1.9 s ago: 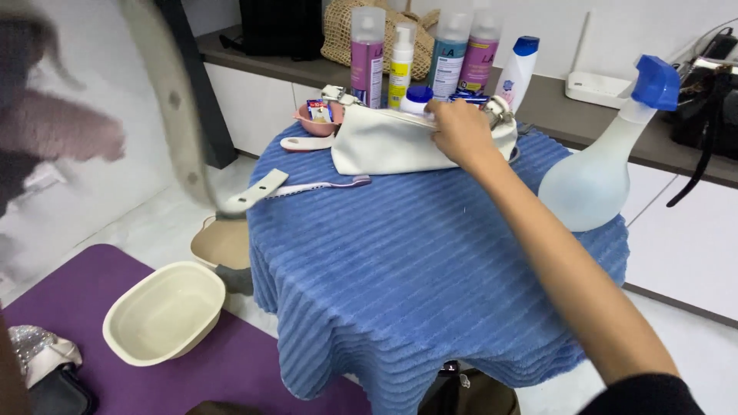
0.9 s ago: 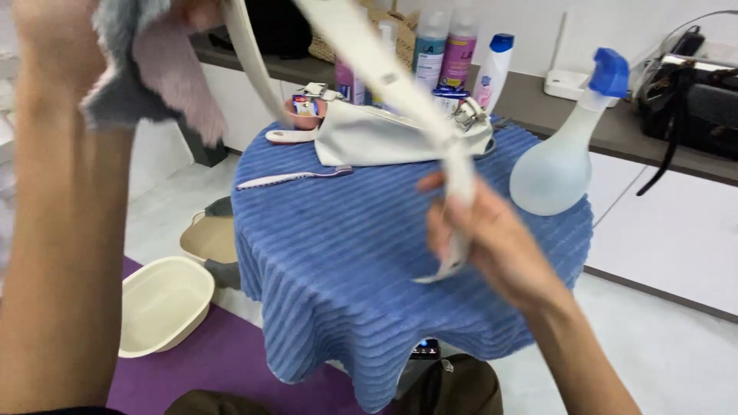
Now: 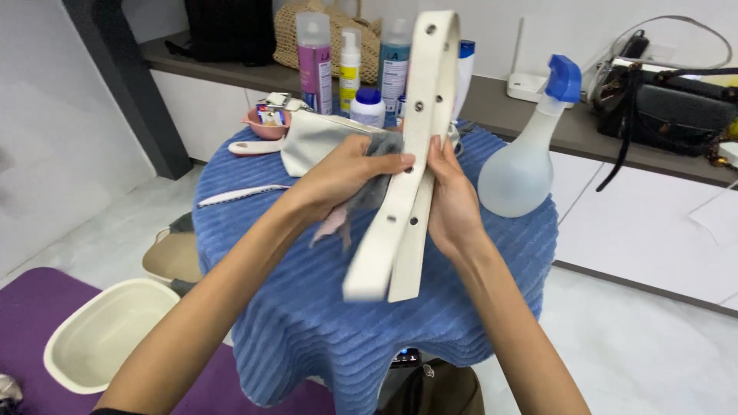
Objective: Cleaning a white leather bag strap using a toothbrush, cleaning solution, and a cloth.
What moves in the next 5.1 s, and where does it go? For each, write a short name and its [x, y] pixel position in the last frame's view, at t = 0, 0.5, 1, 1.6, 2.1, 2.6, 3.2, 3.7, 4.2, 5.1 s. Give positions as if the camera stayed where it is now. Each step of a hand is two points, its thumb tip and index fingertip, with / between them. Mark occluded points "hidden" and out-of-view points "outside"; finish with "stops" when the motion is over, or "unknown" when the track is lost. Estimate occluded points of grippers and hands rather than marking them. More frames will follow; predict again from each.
white leather strap with eyelets: [420, 144] [392, 165] [395, 155] [394, 164] [390, 165] [394, 136] [403, 135] [401, 136] [391, 135] [389, 152]
grey and pink cloth: [363, 190] [366, 175] [365, 160] [362, 176] [360, 177] [363, 171] [371, 176] [372, 171] [363, 170] [362, 178]
translucent spray bottle with blue trigger: [521, 161] [521, 166] [531, 191] [538, 244] [534, 244] [497, 213] [496, 151] [512, 179] [515, 214] [497, 215]
left hand: [419, 153]/[414, 169] [395, 139]/[393, 146] [398, 146]/[394, 141] [375, 146]/[375, 142] [390, 140]/[386, 138] [395, 147]/[383, 167] [402, 152]/[374, 170] [402, 152]/[373, 173] [393, 141]/[393, 144] [392, 140]/[386, 147]
right hand: [436, 135]/[427, 119] [504, 115]/[564, 81] [501, 141]/[509, 99] [475, 206]/[457, 175] [470, 208]/[451, 183] [431, 174]/[429, 158] [433, 91]/[445, 104] [439, 122]/[440, 123] [439, 171]/[425, 148] [416, 182]/[433, 196]

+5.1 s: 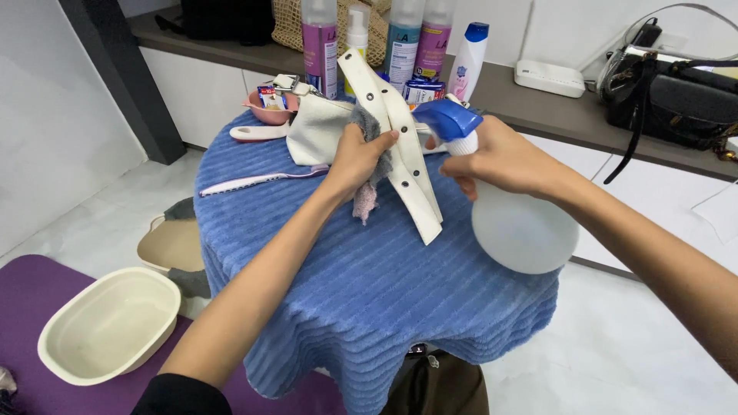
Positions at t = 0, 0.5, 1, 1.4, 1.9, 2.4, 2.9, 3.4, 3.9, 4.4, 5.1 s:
white leather strap with eyelets: [398, 141] [397, 142] [394, 142] [392, 145] [394, 148] [408, 152] [391, 174] [378, 215] [376, 227] [381, 197] [373, 195]
grey and pink cloth: [369, 167] [368, 166] [367, 165] [364, 165] [364, 167] [371, 165] [352, 208] [331, 247] [330, 252] [429, 303] [390, 273]
translucent spray bottle with blue trigger: [517, 210] [511, 208] [525, 223] [526, 164] [514, 133] [521, 133] stops
left hand: [401, 128]/[394, 136] [401, 127]/[393, 133] [398, 125]/[390, 128] [389, 126]/[384, 123] [397, 125]/[391, 138] [415, 123]/[403, 137] [399, 192]/[390, 185] [355, 227]/[345, 231] [353, 230]/[332, 239] [422, 300]/[447, 283] [382, 287]/[392, 269]
right hand: [432, 174]/[450, 189] [437, 173]/[433, 171] [442, 193]/[448, 199] [504, 105]/[507, 89] [518, 78]/[540, 58] [450, 154]/[427, 165] [440, 288]/[408, 244] [501, 264]/[485, 248] [424, 331]/[439, 322] [426, 331]/[431, 311] [425, 327]/[430, 307]

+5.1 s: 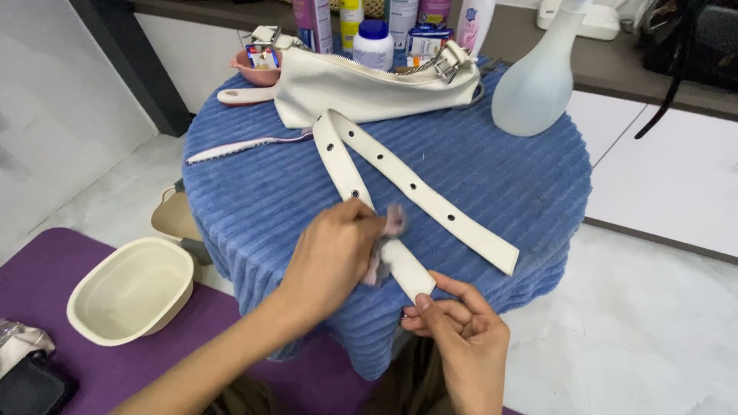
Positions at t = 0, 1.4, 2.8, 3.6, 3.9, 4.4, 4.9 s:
white leather strap with eyelets: [363, 156] [354, 179] [341, 187] [353, 194] [380, 191] [357, 200] [342, 204]
grey and pink cloth: [384, 240] [233, 147] [223, 113] stops
purple and white toothbrush: [250, 144] [250, 144] [310, 232] [255, 240] [301, 241] [301, 257] [270, 239]
left hand: [375, 255]/[385, 235] [216, 135]/[225, 103] [296, 270]/[284, 262] [267, 268]/[283, 234] [266, 248]/[318, 228] [263, 255]/[305, 236] [245, 271]/[280, 237]
right hand: [420, 297]/[426, 276] [436, 294]/[443, 270] [392, 250]/[405, 232] [346, 158]/[331, 172] [386, 159]/[360, 165] [381, 173]/[339, 185] [371, 176]/[324, 187]

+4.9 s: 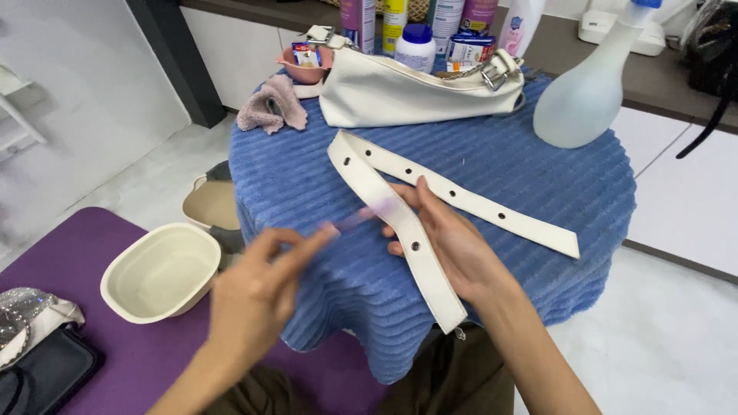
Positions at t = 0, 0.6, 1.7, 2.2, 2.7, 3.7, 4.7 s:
white leather strap with eyelets: [386, 202] [390, 198] [393, 206] [395, 206] [417, 199] [414, 202] [414, 204]
purple and white toothbrush: [337, 228] [346, 237] [349, 230] [361, 235] [362, 227] [343, 198] [365, 201]
left hand: [289, 260]/[328, 229] [302, 265]/[332, 233] [296, 263]/[332, 223] [295, 261]/[341, 220] [298, 253]/[341, 217] [289, 240]/[329, 197] [301, 222]/[342, 187]
right hand: [418, 176]/[368, 184] [433, 171]/[373, 182] [429, 154]/[351, 189] [438, 156]/[358, 182] [447, 137]/[380, 187] [466, 151]/[376, 163] [473, 129]/[362, 128]

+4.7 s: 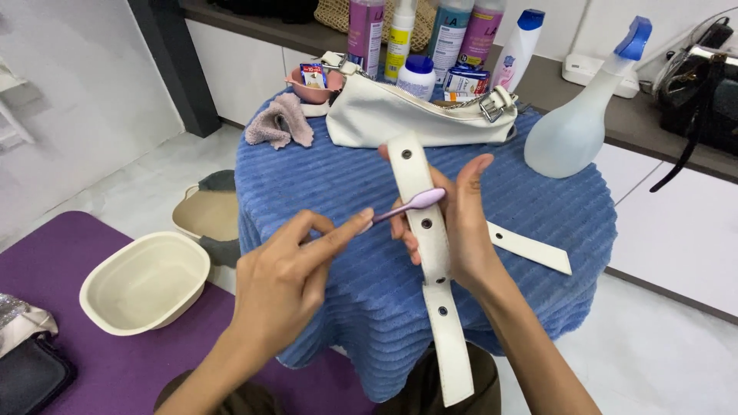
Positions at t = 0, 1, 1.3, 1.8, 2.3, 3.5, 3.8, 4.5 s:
white leather strap with eyelets: [427, 225] [448, 226] [445, 226] [443, 232] [432, 258] [439, 275] [438, 277] [450, 265]
purple and white toothbrush: [376, 219] [383, 202] [379, 182] [377, 212] [377, 260] [381, 290] [383, 263] [409, 277]
left hand: [314, 237]/[358, 205] [309, 224]/[373, 192] [317, 211]/[364, 172] [327, 232]/[361, 196] [332, 277]/[369, 247] [330, 298]/[377, 278] [335, 281]/[376, 259] [355, 274]/[399, 257]
right hand: [488, 159]/[377, 150] [518, 113]/[387, 143] [528, 127]/[380, 138] [514, 157]/[383, 160] [498, 245]/[413, 221] [506, 254]/[416, 244] [504, 246]/[421, 237] [510, 237]/[419, 224]

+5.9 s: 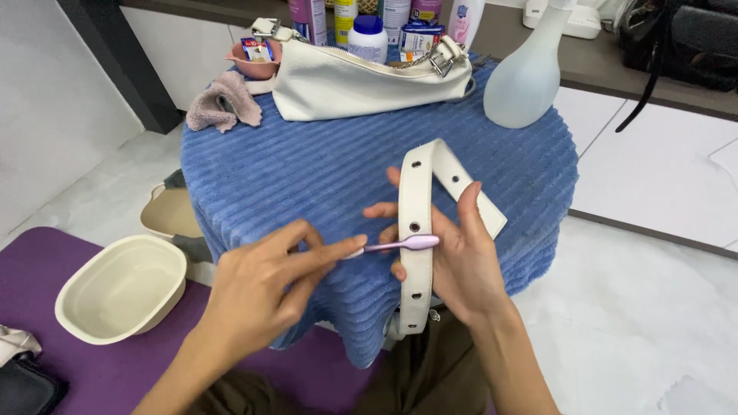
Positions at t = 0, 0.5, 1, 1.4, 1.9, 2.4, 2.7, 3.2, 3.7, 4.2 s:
white leather strap with eyelets: [415, 225] [418, 218] [424, 213] [435, 203] [408, 224] [413, 237] [415, 253] [413, 247] [409, 243] [402, 232]
purple and white toothbrush: [369, 248] [374, 239] [360, 204] [333, 195] [364, 215] [345, 235] [349, 248] [355, 216] [353, 208] [348, 202]
left hand: [317, 254]/[355, 231] [323, 243]/[363, 221] [312, 229]/[351, 204] [325, 233]/[332, 200] [397, 245]/[397, 245] [325, 261]/[339, 236] [320, 254]/[339, 229] [324, 230]/[345, 213] [321, 221]/[340, 202] [313, 216]/[332, 197]
right hand: [474, 182]/[383, 171] [505, 170]/[392, 171] [502, 167]/[390, 168] [437, 180]/[404, 155] [429, 164]/[430, 172] [468, 162]/[419, 140] [459, 161]/[399, 146] [445, 168]/[388, 155] [438, 176]/[384, 164] [425, 190]/[385, 165]

